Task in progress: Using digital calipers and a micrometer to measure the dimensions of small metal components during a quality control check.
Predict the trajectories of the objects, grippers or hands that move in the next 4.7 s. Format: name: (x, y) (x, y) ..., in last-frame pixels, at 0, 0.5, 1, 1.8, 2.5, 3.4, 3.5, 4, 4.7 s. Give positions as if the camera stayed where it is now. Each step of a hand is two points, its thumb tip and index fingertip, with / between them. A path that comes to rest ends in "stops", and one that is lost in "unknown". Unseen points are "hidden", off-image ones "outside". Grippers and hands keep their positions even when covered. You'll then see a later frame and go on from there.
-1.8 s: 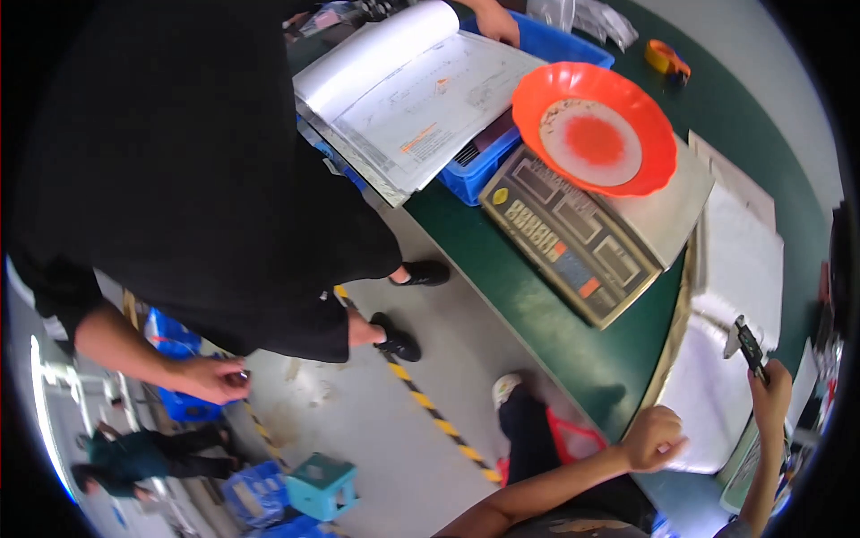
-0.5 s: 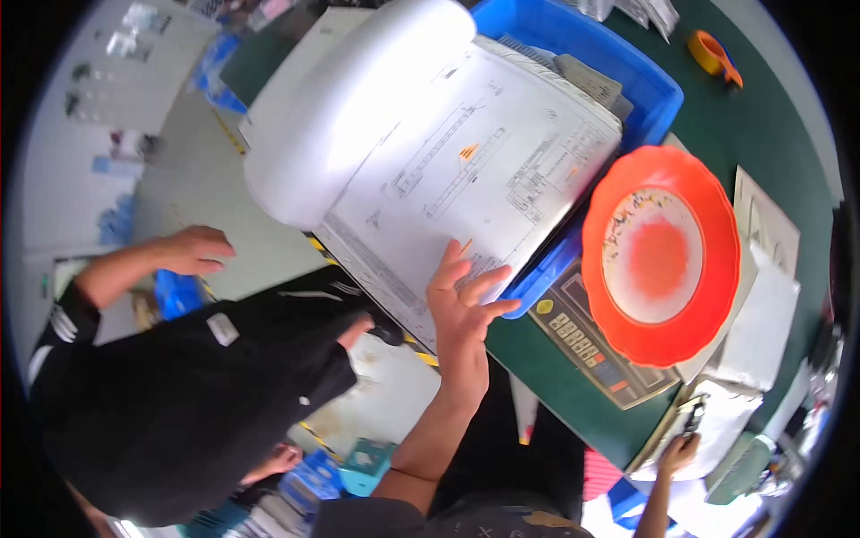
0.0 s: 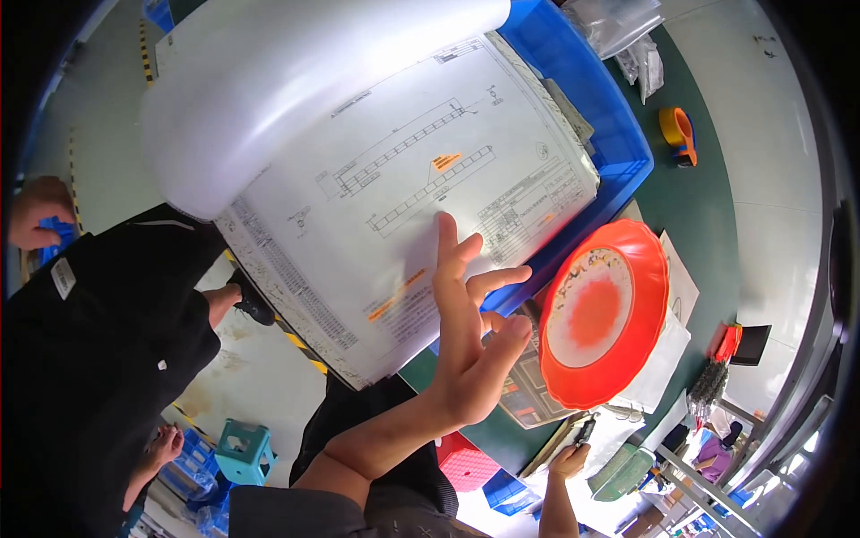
left hand: (515, 324)/(473, 233) (519, 292)/(475, 204) (477, 286)/(404, 201) (479, 319)/(403, 228) (498, 395)/(472, 311) (324, 239)/(328, 193) (325, 238)/(329, 193) stops

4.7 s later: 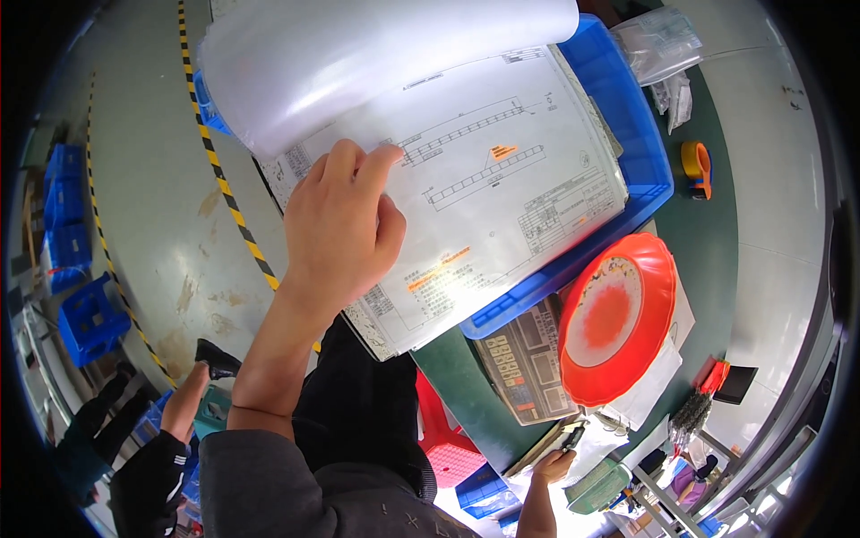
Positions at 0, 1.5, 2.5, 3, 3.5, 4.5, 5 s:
digital caliper: (572, 438) (569, 440) (568, 440) (568, 438) (561, 436) (568, 442) (392, 515)
left hand: (377, 201)/(397, 155) (387, 266)/(407, 240) (387, 263)/(411, 239) (387, 259)/(409, 239) (367, 260)/(388, 240) (399, 227)/(388, 197) (475, 451)/(471, 440)
right hand: (561, 447)/(564, 452) (556, 451)/(559, 454) (555, 451)/(559, 454) (555, 450)/(559, 453) (551, 448)/(554, 452) (543, 453)/(541, 454) (383, 517)/(371, 508)

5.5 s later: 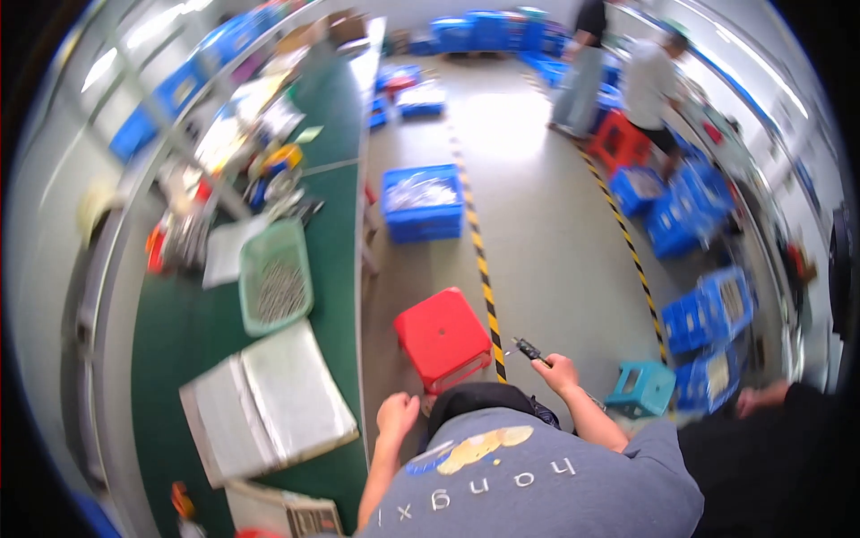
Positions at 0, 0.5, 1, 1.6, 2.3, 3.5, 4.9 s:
digital caliper: (528, 350) (447, 303) (410, 260) (377, 219) (271, 226) (304, 222) (333, 224)
left hand: (417, 397)/(410, 408) (365, 410)/(382, 426) (351, 356)/(359, 365) (330, 354)/(333, 363) (341, 337)/(340, 344) (354, 329)/(356, 332) (266, 339)/(263, 347)
right hand: (532, 363)/(545, 367) (458, 312)/(477, 311) (421, 265)/(435, 261) (390, 222)/(394, 218) (282, 224)/(282, 221) (312, 225)/(324, 218) (325, 243)/(327, 226)

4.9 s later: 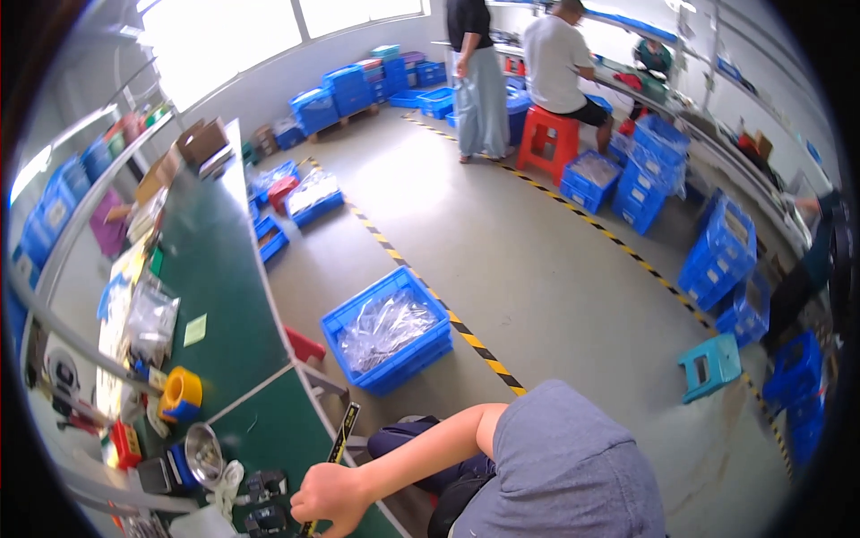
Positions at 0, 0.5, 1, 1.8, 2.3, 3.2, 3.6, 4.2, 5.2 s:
digital caliper: (320, 504) (369, 480) (377, 493) (381, 504) (319, 516) outside outside outside outside
right hand: outside/(313, 515) (383, 501)/(374, 474) (392, 503)/(385, 481) (403, 504)/(394, 484) (345, 516)/(320, 503) outside outside outside outside

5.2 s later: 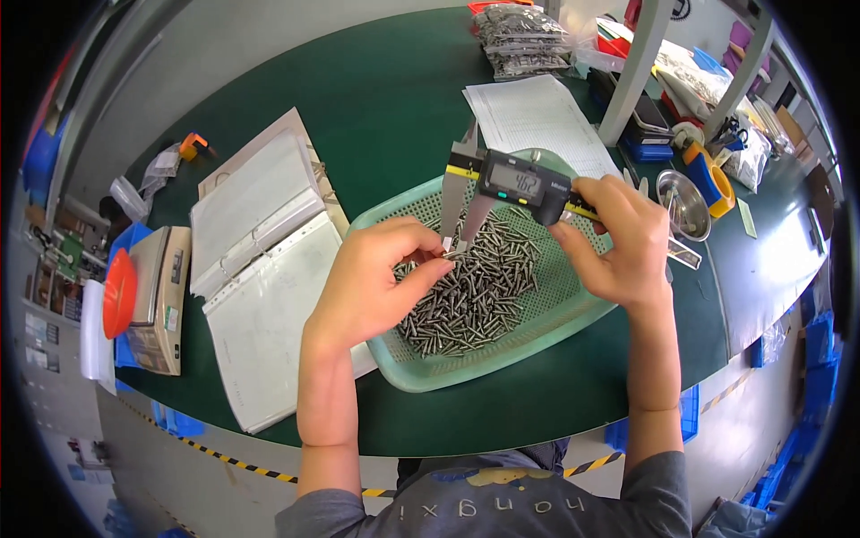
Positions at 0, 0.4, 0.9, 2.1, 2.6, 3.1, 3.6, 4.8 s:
digital caliper: (524, 186) (518, 199) (518, 195) (522, 182) (534, 157) (522, 188) (515, 194) (513, 185)
small metal pin: (447, 254) (446, 267) (434, 257) (466, 245) hidden hidden hidden hidden
small metal pin: hidden hidden hidden hidden hidden (450, 262) (447, 265) (437, 239)
left hand: (444, 268)/(436, 258) (442, 277)/(430, 265) (423, 268)/(423, 249) (420, 320)/(417, 283) (416, 310)/(413, 303) (458, 273)/(453, 262) (453, 274)/(452, 262) (428, 249)/(429, 233)
right hand: (562, 222)/(580, 190) (546, 232)/(567, 202) (550, 227)/(583, 208) (553, 221)/(588, 203) (565, 205)/(592, 186) (555, 230)/(573, 202) (545, 231)/(564, 202) (543, 226)/(577, 210)

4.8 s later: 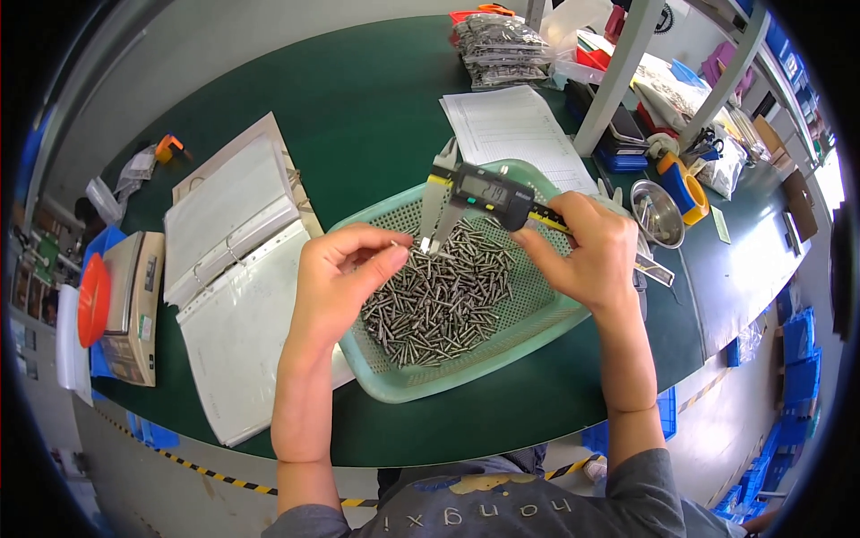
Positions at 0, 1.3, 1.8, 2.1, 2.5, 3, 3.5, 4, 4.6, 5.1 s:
digital caliper: (490, 195) (488, 218) (496, 219) (473, 223) (476, 255) (409, 278) (421, 331) (445, 357) (500, 347) (478, 371)
small metal pin: (414, 249) (419, 287) (436, 291) (419, 297) (412, 341) (335, 381) (338, 389) (362, 395) (395, 401) (400, 394)
left hand: (404, 259)/(406, 243) (443, 287)/(375, 183) (454, 297)/(378, 165) (423, 311)/(406, 276) (406, 356)/(403, 332) (334, 390)/(328, 370) (338, 395)/(325, 379) (335, 393)/(322, 384) (396, 410)/(368, 380) (392, 403)/(362, 363)
right hand: (521, 236)/(554, 220) (518, 251)/(542, 227) (520, 253)/(554, 230) (507, 258)/(543, 239) (486, 295)/(519, 270) (427, 310)/(441, 274) (422, 371)/(457, 306) (452, 372)/(479, 320) (510, 366)/(535, 322) (511, 378)/(514, 335)

